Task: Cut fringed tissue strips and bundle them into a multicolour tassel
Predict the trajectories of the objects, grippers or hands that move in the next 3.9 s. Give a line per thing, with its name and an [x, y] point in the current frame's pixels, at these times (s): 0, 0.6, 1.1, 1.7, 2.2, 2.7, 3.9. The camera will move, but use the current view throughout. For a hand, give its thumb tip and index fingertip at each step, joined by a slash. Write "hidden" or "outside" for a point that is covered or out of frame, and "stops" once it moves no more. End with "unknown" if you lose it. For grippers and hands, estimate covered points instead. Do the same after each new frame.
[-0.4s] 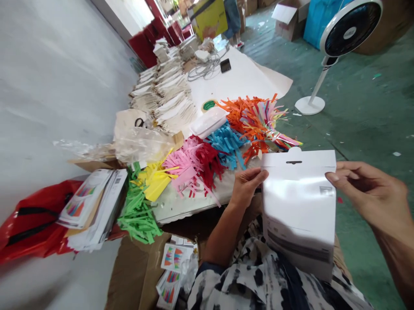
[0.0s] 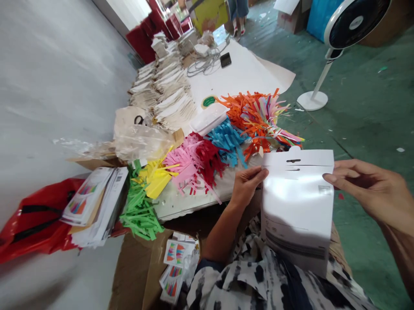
white printed packaging card: [298, 208] [299, 220] [297, 219] [307, 217] [308, 210] [313, 204] [313, 201]
left hand: [270, 172]/[270, 177] [267, 179]/[271, 175] [274, 181]/[270, 178] [264, 172]/[271, 173] [286, 175]/[285, 169] [304, 195]/[284, 167] [290, 181]/[284, 173]
right hand: [325, 178]/[328, 168] [325, 182]/[316, 177] [316, 185]/[317, 178] [329, 174]/[331, 174] [335, 165]/[340, 162] [343, 165]/[346, 164] [357, 174]/[361, 173]

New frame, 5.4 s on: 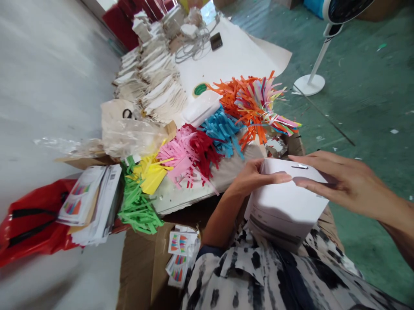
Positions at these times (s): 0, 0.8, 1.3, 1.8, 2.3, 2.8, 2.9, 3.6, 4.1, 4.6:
white printed packaging card: [288, 202] [280, 202] [280, 199] [283, 202] [277, 203] stops
left hand: [290, 178]/[284, 173] [264, 155]/[267, 176] [255, 155]/[258, 175] unknown
right hand: [299, 184]/[289, 159] [291, 182]/[285, 165] [302, 176]/[295, 162] [297, 173]/[295, 169] [288, 181]/[277, 162] [288, 182]/[280, 163] [290, 181]/[281, 168] [291, 181]/[280, 171] [289, 180]/[281, 169] [288, 182]/[283, 170]

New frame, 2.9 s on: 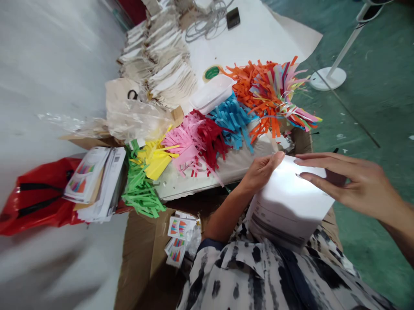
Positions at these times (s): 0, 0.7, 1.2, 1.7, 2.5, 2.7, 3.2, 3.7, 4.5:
white printed packaging card: [290, 201] [287, 200] [287, 199] [287, 200] [291, 203] [290, 202] [292, 199] [294, 201] [304, 200]
left hand: [284, 151]/[281, 170] [295, 192]/[292, 172] [295, 190]/[293, 170] [295, 192]/[295, 172] [298, 197]/[298, 178] [295, 184]/[295, 181] [299, 184]/[297, 176] [303, 196]/[302, 176] [306, 191]/[300, 177]
right hand: [305, 178]/[299, 164] [306, 179]/[297, 167] [304, 178]/[299, 165] [303, 180]/[300, 166] [306, 180]/[304, 167] [307, 178]/[304, 166] [308, 174]/[305, 163] [305, 176]/[301, 162] [313, 183]/[314, 182]

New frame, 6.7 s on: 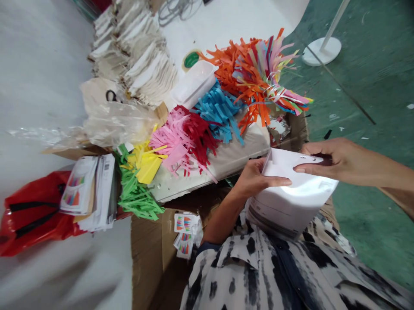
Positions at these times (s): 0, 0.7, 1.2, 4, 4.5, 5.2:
white printed packaging card: [291, 192] [289, 190] [282, 193] [247, 166] stops
glossy tan-yellow sheet: [162, 112] [162, 112] [162, 112] [138, 88] [274, 112] [340, 147]
left hand: [294, 185]/[288, 168] [293, 180]/[285, 165] [271, 157]/[268, 164] [99, 70]/[124, 83] [234, 78]/[240, 87] [354, 93]/[331, 88]
right hand: [299, 174]/[309, 169] [300, 166]/[302, 166] [299, 166]/[296, 163] [211, 108]/[216, 68] [317, 83]/[319, 74] [357, 111]/[341, 94]

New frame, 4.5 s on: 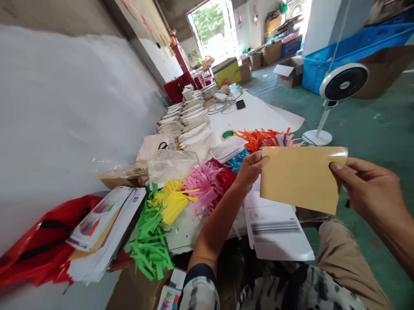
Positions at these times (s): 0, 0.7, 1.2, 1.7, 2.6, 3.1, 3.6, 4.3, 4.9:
glossy tan-yellow sheet: [301, 177] [365, 211] [372, 183] [369, 184] [397, 209] [395, 197] [387, 190] [384, 202] [400, 225]
left hand: [276, 156]/[276, 159] [354, 176]/[338, 170] [328, 158]/[317, 159] [337, 161]/[338, 149] outside/[396, 166] [380, 170]/[375, 173] [368, 166]/[360, 163] [361, 160]/[354, 168] [392, 171]/[371, 190]
right hand: [329, 166]/[327, 160] [362, 186]/[347, 174] [399, 164]/[385, 145] [388, 172]/[383, 137] [411, 183]/[400, 177] outside outside outside unknown

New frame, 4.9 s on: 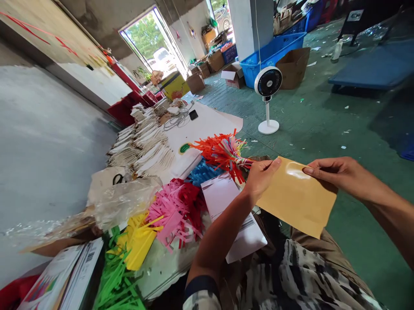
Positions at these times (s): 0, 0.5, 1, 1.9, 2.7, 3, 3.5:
glossy tan-yellow sheet: [298, 196] [298, 194] [297, 191] [307, 182] [307, 182] [305, 181] [301, 183]
left hand: [284, 158]/[283, 173] [293, 159]/[293, 170] [298, 161]/[299, 172] [279, 153]/[276, 164] [294, 172]/[284, 155] [289, 168]/[280, 159] [284, 165]/[271, 172]

